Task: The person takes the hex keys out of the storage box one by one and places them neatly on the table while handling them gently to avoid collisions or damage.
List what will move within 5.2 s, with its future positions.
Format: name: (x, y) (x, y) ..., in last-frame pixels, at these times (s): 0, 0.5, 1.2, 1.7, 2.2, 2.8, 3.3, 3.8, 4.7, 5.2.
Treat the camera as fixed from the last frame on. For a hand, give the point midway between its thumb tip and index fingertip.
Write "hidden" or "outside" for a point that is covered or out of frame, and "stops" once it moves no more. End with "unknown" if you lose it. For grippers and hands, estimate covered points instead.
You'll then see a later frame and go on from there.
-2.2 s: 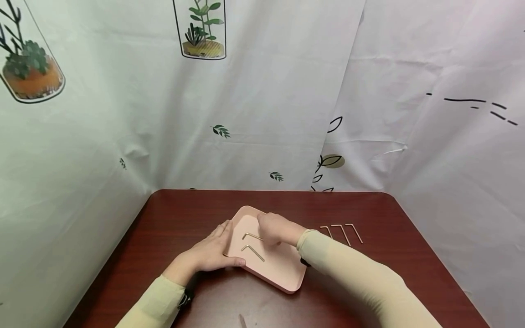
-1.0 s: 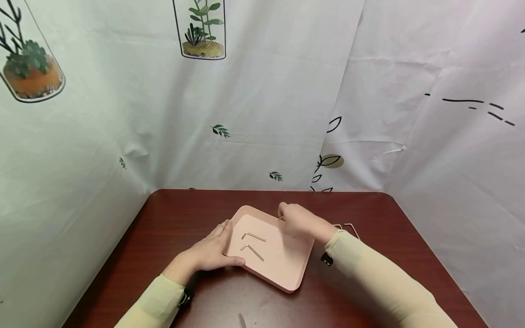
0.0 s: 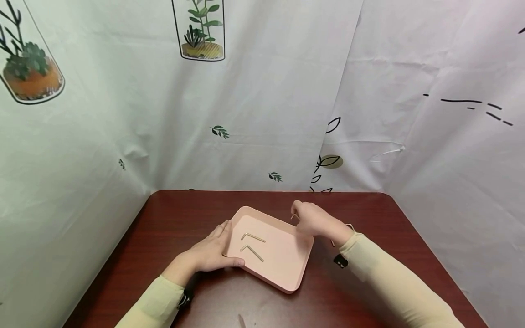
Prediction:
metal L-shaped hex key: (296, 217) (304, 216) (318, 216) (324, 217) (329, 217) (335, 219) (340, 220) (345, 221) (353, 223) (358, 224)
right hand: (296, 223) (302, 220) (316, 220) (322, 221) (327, 223) (333, 224) (338, 225) (343, 226) (352, 227) (356, 228)

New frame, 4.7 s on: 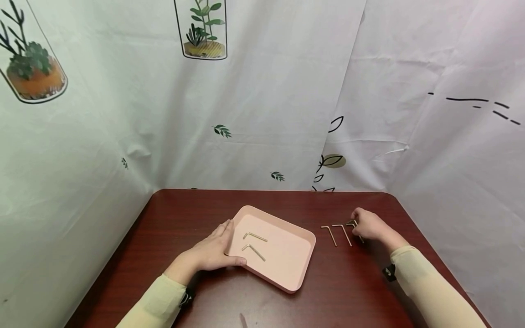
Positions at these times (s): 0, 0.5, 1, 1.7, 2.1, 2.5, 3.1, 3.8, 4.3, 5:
right hand: (355, 227) (359, 228) (363, 229) (366, 229) (367, 229) (367, 229) (367, 229) (366, 230) (362, 226) (341, 219)

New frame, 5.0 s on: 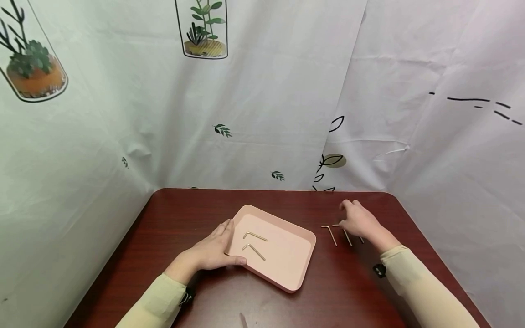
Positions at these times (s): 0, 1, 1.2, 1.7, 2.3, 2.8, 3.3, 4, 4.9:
right hand: (341, 219) (318, 216) (314, 215) (305, 216) (291, 218) (281, 221) (272, 224) (263, 228) (253, 231)

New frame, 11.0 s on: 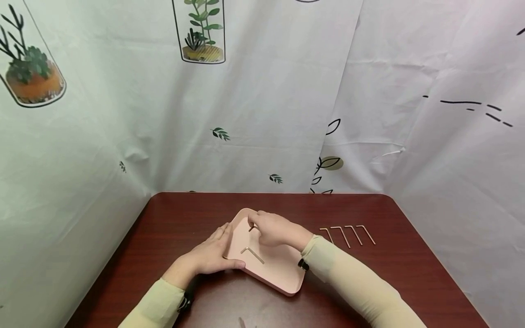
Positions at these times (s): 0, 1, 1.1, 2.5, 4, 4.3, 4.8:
metal L-shaped hex key: (254, 228) (269, 222) (270, 222) (294, 220) (322, 219) (329, 218) (338, 219)
right hand: (254, 235) (268, 229) (269, 229) (291, 227) (320, 225) (327, 224) (336, 225)

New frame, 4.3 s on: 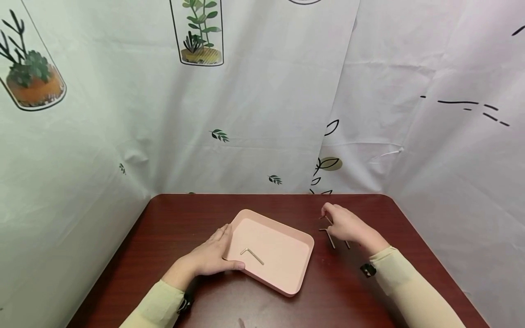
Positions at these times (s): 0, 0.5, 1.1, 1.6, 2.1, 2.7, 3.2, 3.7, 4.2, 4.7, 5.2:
metal L-shaped hex key: (328, 219) (337, 220) (344, 220) (351, 221) (357, 221) (366, 223) (373, 224) stops
right hand: (326, 225) (336, 225) (342, 225) (349, 226) (356, 226) (365, 228) (372, 229) stops

